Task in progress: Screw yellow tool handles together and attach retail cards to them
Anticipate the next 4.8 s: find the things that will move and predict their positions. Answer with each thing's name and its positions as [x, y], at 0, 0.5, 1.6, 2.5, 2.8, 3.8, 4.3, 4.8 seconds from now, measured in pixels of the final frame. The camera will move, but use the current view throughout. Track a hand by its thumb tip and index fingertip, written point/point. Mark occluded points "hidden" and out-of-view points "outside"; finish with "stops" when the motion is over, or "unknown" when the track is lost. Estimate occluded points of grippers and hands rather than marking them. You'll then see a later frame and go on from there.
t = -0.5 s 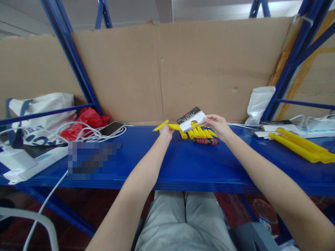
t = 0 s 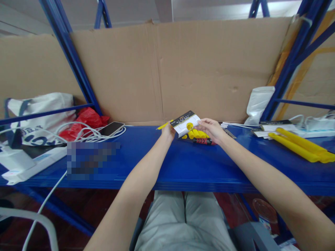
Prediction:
yellow scraper with T-shaped head: hidden hidden [200, 138] [203, 141] [202, 141] [204, 144] [204, 143] [230, 131]
black and white retail card: [185, 123] [184, 122] [190, 117] [189, 123] [187, 124] [187, 125] [189, 123] [222, 105]
right hand: [196, 121]/[198, 122] [195, 122]/[198, 123] [199, 121]/[203, 122] [199, 125]/[204, 123] [197, 126]/[203, 124] [193, 135]/[189, 132] [193, 134]/[187, 131] [221, 118]/[217, 113]

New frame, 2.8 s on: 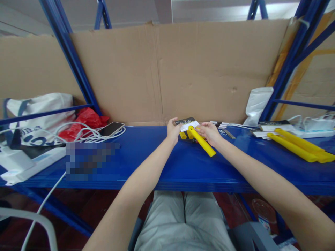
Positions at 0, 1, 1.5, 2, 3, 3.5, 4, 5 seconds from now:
yellow scraper with T-shaped head: [201, 141] [204, 144] [203, 143] [227, 129] [272, 145] [263, 146] [268, 146] [266, 143]
black and white retail card: [186, 124] [186, 126] [188, 123] [220, 105] [249, 133] [242, 134] [245, 135] [244, 134]
right hand: [196, 126]/[202, 124] [192, 135]/[188, 132] [193, 134]/[186, 131] [220, 118]/[217, 114] [259, 138]/[255, 135] [249, 139]/[246, 141] [255, 140]/[252, 143] [256, 138]/[250, 138]

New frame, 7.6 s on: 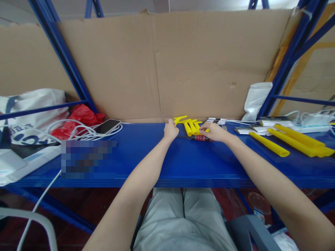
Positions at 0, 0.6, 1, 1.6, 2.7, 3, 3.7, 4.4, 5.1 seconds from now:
yellow T-shaped scraper handle: [177, 121] [204, 119] [198, 122] [191, 127] stops
left hand: [174, 128]/[175, 124] [194, 128]/[196, 125] [193, 130]/[193, 124] [189, 128]/[187, 127] [188, 130]/[185, 128] stops
right hand: [201, 131]/[198, 131] [219, 109]/[219, 106] [208, 115]/[207, 115] [203, 122]/[197, 122] [223, 132]/[228, 130] [223, 133]/[228, 132] [222, 129]/[229, 129] [225, 133]/[230, 132] [227, 130]/[227, 128]

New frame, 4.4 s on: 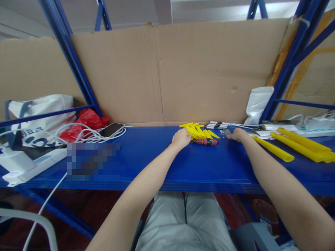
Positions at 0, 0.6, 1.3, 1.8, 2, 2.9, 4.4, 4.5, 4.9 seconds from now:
yellow T-shaped scraper handle: [192, 131] [192, 131] [192, 131] [192, 131] [192, 132] [192, 132] [183, 136] stops
metal scraper blade: [228, 132] [228, 132] [228, 133] [229, 134] [229, 134] hidden [198, 127] [199, 127] [201, 128]
left hand: [190, 134]/[187, 132] [190, 134]/[187, 132] [190, 134]/[187, 132] [190, 134]/[187, 132] [190, 134]/[187, 132] [190, 134]/[187, 132] [193, 133]/[197, 127] stops

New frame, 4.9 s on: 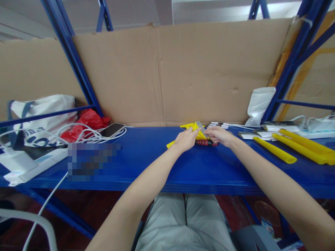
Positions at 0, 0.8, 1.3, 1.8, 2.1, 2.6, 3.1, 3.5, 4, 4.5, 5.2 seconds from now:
yellow plastic clamp plate: [215, 136] [215, 136] [215, 136] [215, 136] [213, 132] [217, 126] [215, 125] [205, 126] [200, 130] stops
right hand: [202, 133]/[208, 134] [201, 124]/[203, 126] [209, 126]/[210, 128] [214, 135]/[217, 137] [216, 134]/[217, 134] [219, 122]/[219, 124] [216, 124]/[215, 122] [201, 123]/[206, 126] [197, 128]/[204, 130] [200, 127]/[204, 127] [227, 134]/[221, 133]

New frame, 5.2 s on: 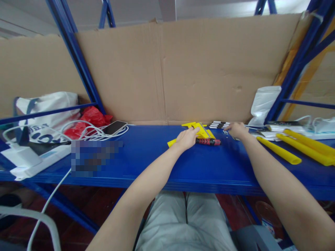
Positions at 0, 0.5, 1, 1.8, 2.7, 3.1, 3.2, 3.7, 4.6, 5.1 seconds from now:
yellow T-shaped scraper handle: [185, 137] [186, 137] [185, 137] [186, 138] [187, 138] [186, 137] [185, 137] [184, 137] [180, 132] [182, 142]
yellow plastic clamp plate: [203, 131] [202, 131] [202, 131] [203, 133] [206, 135] [203, 131] [203, 130] [202, 131] [187, 115] [188, 125]
left hand: [197, 136]/[198, 132] [197, 137]/[198, 133] [197, 137]/[198, 134] [198, 137]/[199, 135] [200, 137]/[203, 135] [197, 135]/[199, 131] [196, 134]/[198, 130] [193, 135]/[197, 125] [187, 123]/[189, 118] [191, 132]/[190, 130]
right hand: [229, 133]/[223, 133] [228, 135]/[225, 134] [228, 133]/[223, 133] [217, 130]/[216, 131] [204, 128]/[205, 128] [204, 128]/[204, 130] [203, 130]/[203, 132] [201, 131]/[201, 132] [229, 133]/[228, 134] unknown

